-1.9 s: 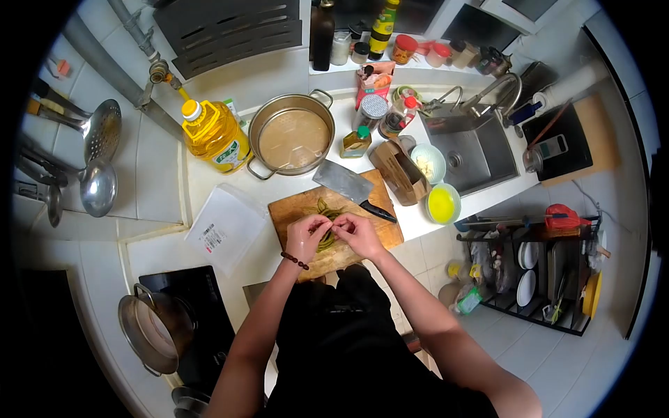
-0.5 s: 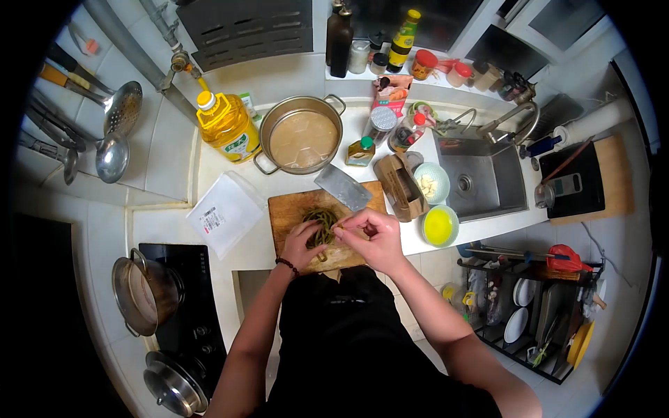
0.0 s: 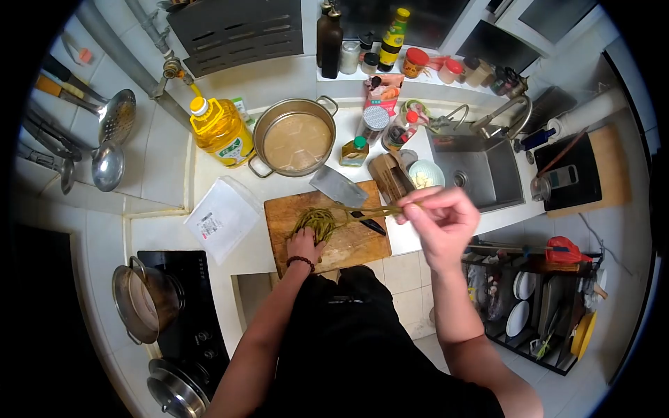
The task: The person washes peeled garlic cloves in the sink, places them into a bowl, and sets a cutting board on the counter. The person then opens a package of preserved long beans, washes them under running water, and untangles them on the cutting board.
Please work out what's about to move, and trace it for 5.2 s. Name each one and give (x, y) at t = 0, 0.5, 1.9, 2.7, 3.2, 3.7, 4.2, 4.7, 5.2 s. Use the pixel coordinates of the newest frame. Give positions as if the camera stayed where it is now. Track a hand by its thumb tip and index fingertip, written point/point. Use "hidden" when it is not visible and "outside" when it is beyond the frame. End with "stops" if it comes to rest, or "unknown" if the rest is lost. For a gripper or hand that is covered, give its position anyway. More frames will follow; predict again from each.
left hand: (321, 244)/(313, 237) (300, 235)/(302, 226) (334, 236)/(336, 228) (351, 210)/(342, 210) (358, 227)/(359, 221) (352, 235)/(351, 230) (307, 219)/(305, 215) (303, 220)/(300, 220) (321, 225)/(321, 224)
right hand: (408, 210)/(423, 205) (462, 195)/(478, 193) (347, 228)/(344, 218) (372, 236)/(374, 234) (370, 228)/(369, 223) (359, 230)/(357, 224) (364, 230)/(364, 230) (358, 229)/(359, 228) (342, 228)/(343, 224)

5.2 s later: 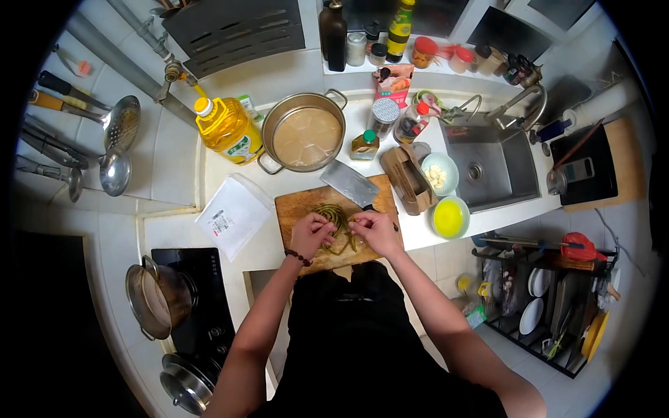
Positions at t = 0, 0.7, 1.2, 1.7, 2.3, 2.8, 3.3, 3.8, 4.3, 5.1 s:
left hand: (330, 223)/(331, 221) (337, 222)/(337, 222) (306, 209)/(306, 208) (313, 215)/(311, 212) (309, 221)/(306, 216) (340, 227)/(340, 219) (347, 229)/(347, 223) (323, 225)/(314, 223) (317, 214)/(320, 218) (354, 227)/(354, 218)
right hand: (351, 225)/(353, 221) (341, 229)/(341, 222) (356, 221)/(359, 217) (371, 227)/(375, 223) (356, 224)/(360, 218) (348, 226)/(350, 218) (350, 226)/(353, 220) (371, 223)/(374, 220) (365, 223)/(369, 222) (365, 224)/(366, 221)

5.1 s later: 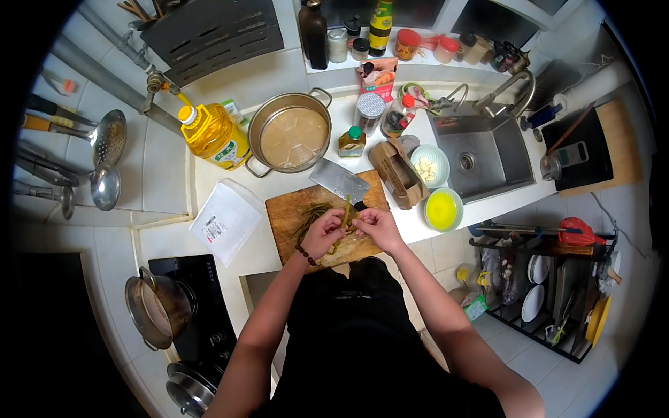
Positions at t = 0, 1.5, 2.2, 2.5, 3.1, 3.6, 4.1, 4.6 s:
bunch of preserved long beans: (323, 219) (331, 230) (326, 224) (325, 221) (333, 229) (342, 230) (329, 226) (394, 221)
left hand: (344, 226)/(344, 217) (329, 216)/(327, 211) (330, 230)/(323, 225) (340, 241)/(324, 229) (346, 220)/(334, 228) (328, 204)/(330, 208) (273, 206)/(279, 206) (261, 219)/(266, 219)
right hand: (355, 222)/(356, 219) (350, 222)/(352, 213) (347, 221)/(353, 215) (353, 219)/(359, 215) (362, 230)/(366, 220) (368, 240)/(370, 229) (382, 237)/(380, 221) (429, 254)/(444, 216)

